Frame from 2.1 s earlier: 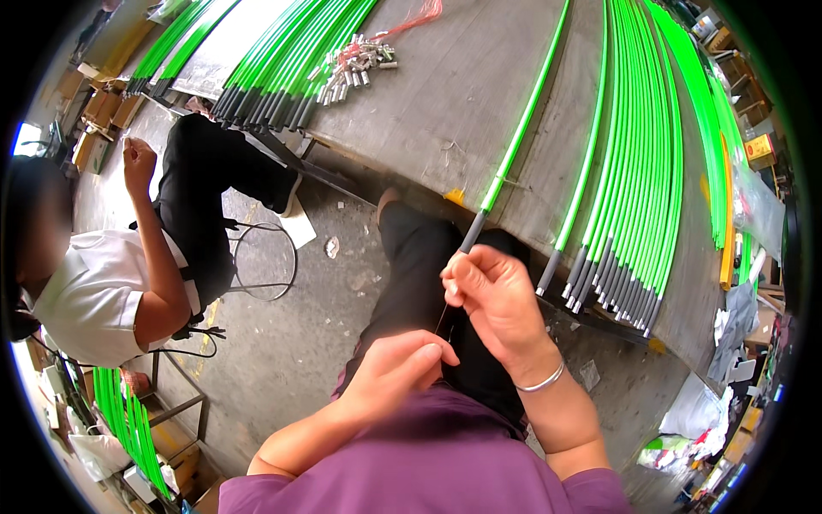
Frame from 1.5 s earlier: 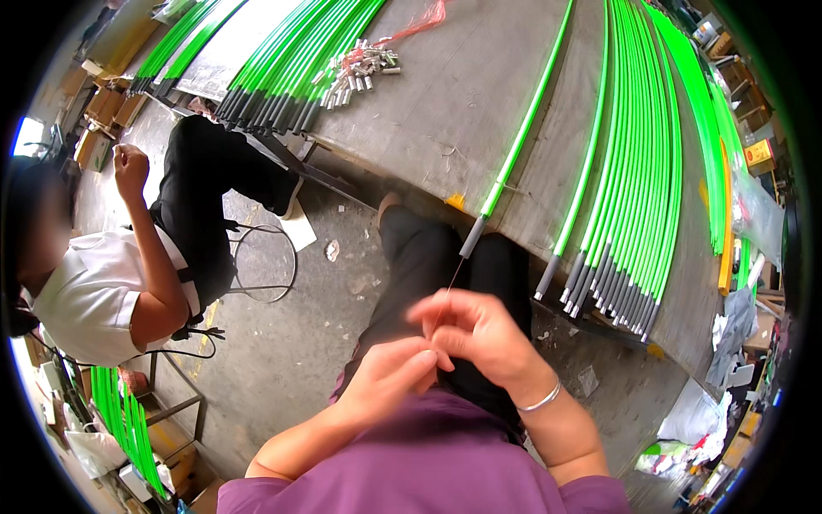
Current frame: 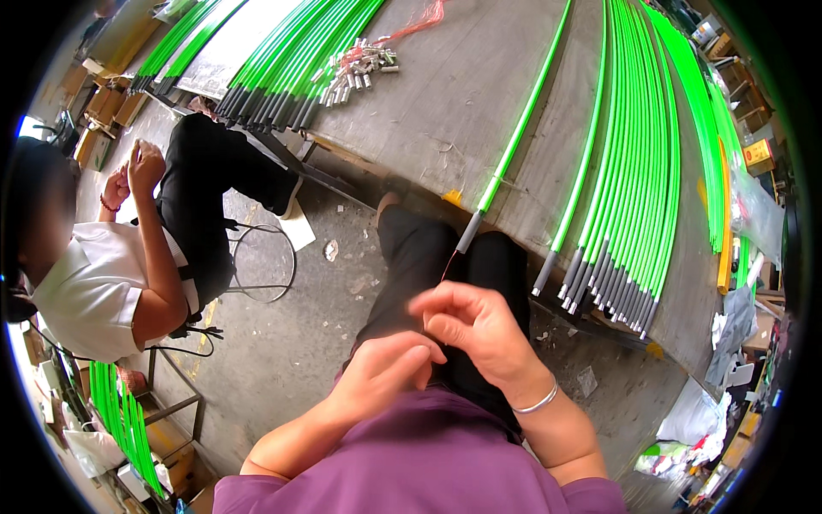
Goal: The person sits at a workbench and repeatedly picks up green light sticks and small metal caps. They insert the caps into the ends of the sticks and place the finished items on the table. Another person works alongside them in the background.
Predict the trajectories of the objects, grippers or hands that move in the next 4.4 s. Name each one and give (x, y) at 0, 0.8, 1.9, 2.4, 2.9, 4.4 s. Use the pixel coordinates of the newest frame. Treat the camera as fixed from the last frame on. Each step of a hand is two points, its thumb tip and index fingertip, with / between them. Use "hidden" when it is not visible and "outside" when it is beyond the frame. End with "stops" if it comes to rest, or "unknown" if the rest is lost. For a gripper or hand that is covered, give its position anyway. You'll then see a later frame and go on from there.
small metal cap with red string: (428, 339) (435, 323) (444, 340) (449, 337) (445, 332) (441, 282)
left hand: (422, 352)/(438, 359) (457, 345)/(459, 314) (420, 372)/(425, 390) (424, 372)/(429, 392) (424, 361)/(429, 378) (437, 290)/(440, 297)
right hand: (430, 316)/(424, 318) (446, 268)/(424, 272) (442, 284)/(429, 297) (450, 272)/(436, 291) (454, 256)/(432, 270) (460, 250)/(446, 243)

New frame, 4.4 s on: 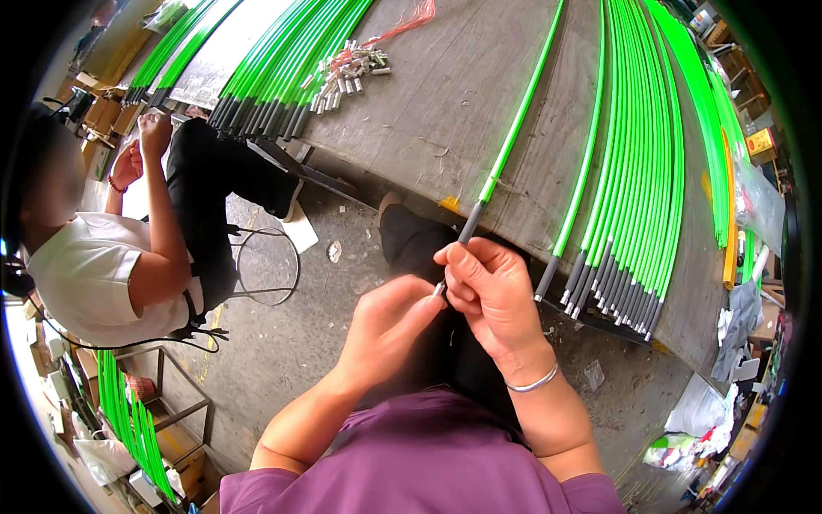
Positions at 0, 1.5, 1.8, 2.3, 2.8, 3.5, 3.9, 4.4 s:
green light stick with black handle: (516, 123) (559, 120) (609, 109) hidden hidden hidden hidden hidden
bundle of capped green light sticks: (636, 167) (636, 167) (639, 147) (630, 104) (631, 131) (583, 148) (575, 160) (148, 76)
left hand: (435, 298)/(439, 304) (513, 263)/(501, 250) (560, 279)/(534, 246) (594, 252)/(580, 259) (604, 226)/(583, 266) (589, 221)/(567, 226) (544, 243)/(516, 236) (279, 160)/(263, 124)
right hand: (457, 259)/(443, 251) (645, 359)/(634, 359) (670, 247)/(677, 228) (606, 196)/(603, 180) (617, 196)/(601, 181) (590, 298)/(551, 253) (606, 237)/(618, 217) (595, 242)/(611, 221)

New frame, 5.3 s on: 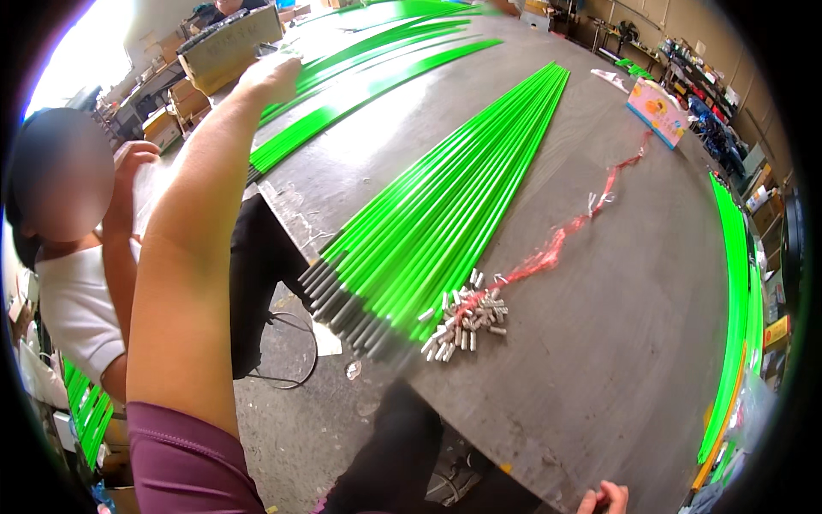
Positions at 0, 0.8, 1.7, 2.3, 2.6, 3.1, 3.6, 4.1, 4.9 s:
bundle of capped green light sticks: (353, 54) (344, 75) (313, 109) stops
bundle of uncapped green light sticks: hidden hidden (427, 157) (575, 188) (643, 341) (621, 329) (610, 348) (613, 373) (608, 397)
left hand: (286, 85)/(288, 77) (305, 100)/(293, 79) (367, 199)/(360, 173) (526, 323)/(511, 308) (621, 439)/(605, 440) (600, 431)/(622, 364) unknown
right hand: (593, 491)/(604, 484) (591, 494)/(601, 487) (566, 502)/(586, 493) (589, 490)/(627, 461) (650, 392)/(676, 351) (639, 378)/(666, 343) (600, 416)/(621, 365) (604, 440)/(626, 385) (578, 443)/(606, 377)

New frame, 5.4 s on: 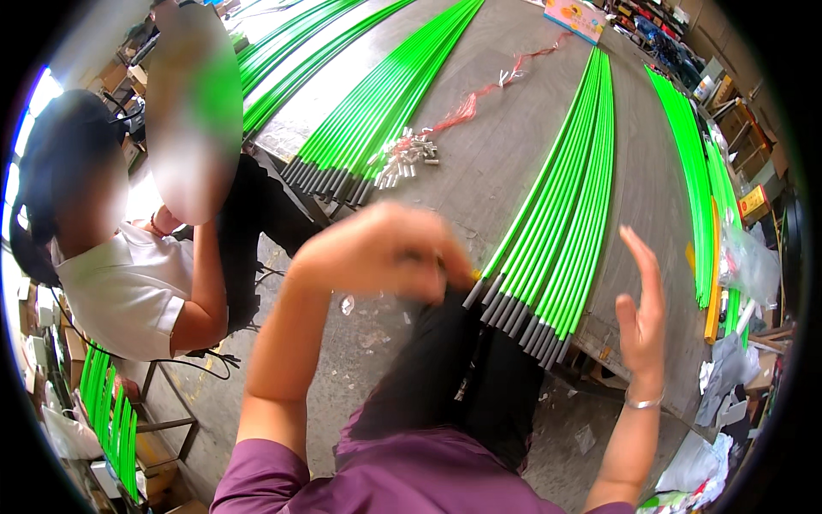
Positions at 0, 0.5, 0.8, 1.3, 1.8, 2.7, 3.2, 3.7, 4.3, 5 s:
small metal cap with red string: hidden hidden (398, 127) (302, 206) hidden hidden (422, 508) (459, 488) (499, 460) (512, 448)
left hand: (442, 296)/(455, 275) (419, 147)/(425, 141) (391, 128)/(395, 124) (318, 237)/(313, 249) (238, 484)/(241, 492) (264, 499)/(261, 500) (401, 504)/(410, 504) (426, 449)/(430, 440) (516, 462)/(526, 458) (501, 447)/(499, 454)
right hand: (622, 298)/(629, 238) (606, 340)/(623, 320) (606, 341)/(624, 324) (603, 343)/(610, 332) (368, 263)/(350, 261) (464, 424)/(449, 432) (637, 486)/(644, 482) unknown

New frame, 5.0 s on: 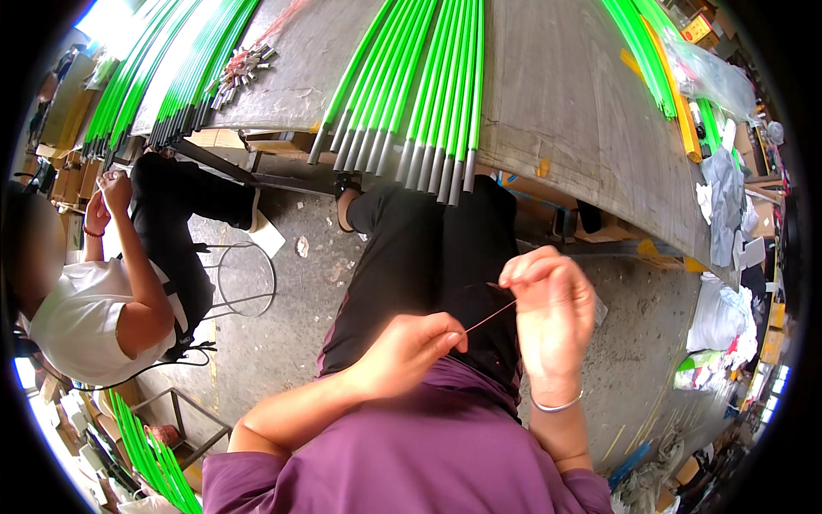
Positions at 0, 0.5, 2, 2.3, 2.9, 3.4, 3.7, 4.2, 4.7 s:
small metal cap with red string: (462, 334) (472, 325) (462, 325) (473, 324) (469, 316) (473, 314) (471, 314) (469, 311) (464, 299)
left hand: (457, 336)/(461, 347) (479, 337)/(488, 356) (474, 333)/(484, 361) (480, 333)/(490, 357) (478, 322)/(488, 349) (478, 323)/(485, 351) (478, 321)/(484, 350) (473, 322)/(478, 350) (476, 350)/(489, 343)
right hand: (564, 271)/(526, 280) (505, 276)/(463, 301) (503, 193)/(482, 211) (472, 307)/(465, 300) (465, 273)/(458, 283) (462, 272)/(459, 286) (462, 266)/(456, 277) (468, 302)/(459, 303) (474, 230)/(457, 252)

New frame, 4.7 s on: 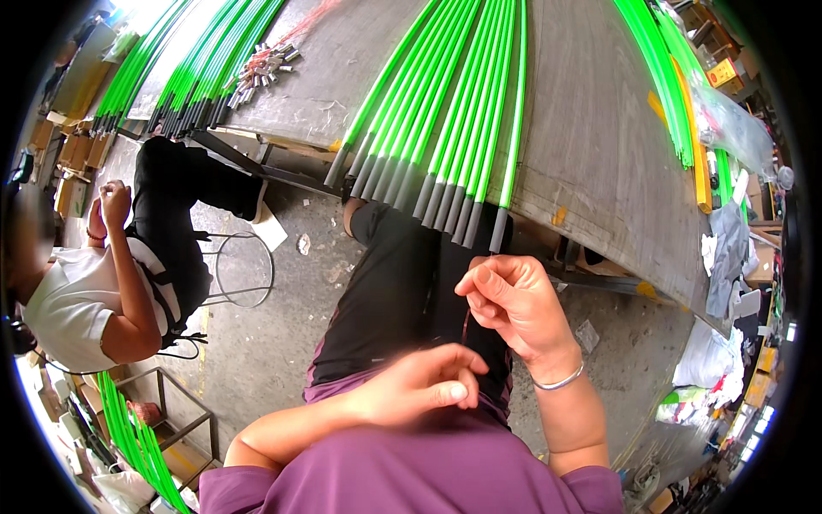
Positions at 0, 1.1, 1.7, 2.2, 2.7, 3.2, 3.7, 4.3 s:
left hand: (470, 384)/(482, 376) (478, 340)/(484, 364) (479, 343)/(488, 367) (479, 347)/(486, 368) (478, 346)/(485, 368) (477, 347)/(485, 368) (472, 348)/(480, 368) (474, 346)/(484, 359)
right hand: (484, 272)/(464, 290) (476, 311)/(470, 318) (481, 290)/(470, 296) (471, 300)/(467, 310) (474, 307)/(471, 314) stops

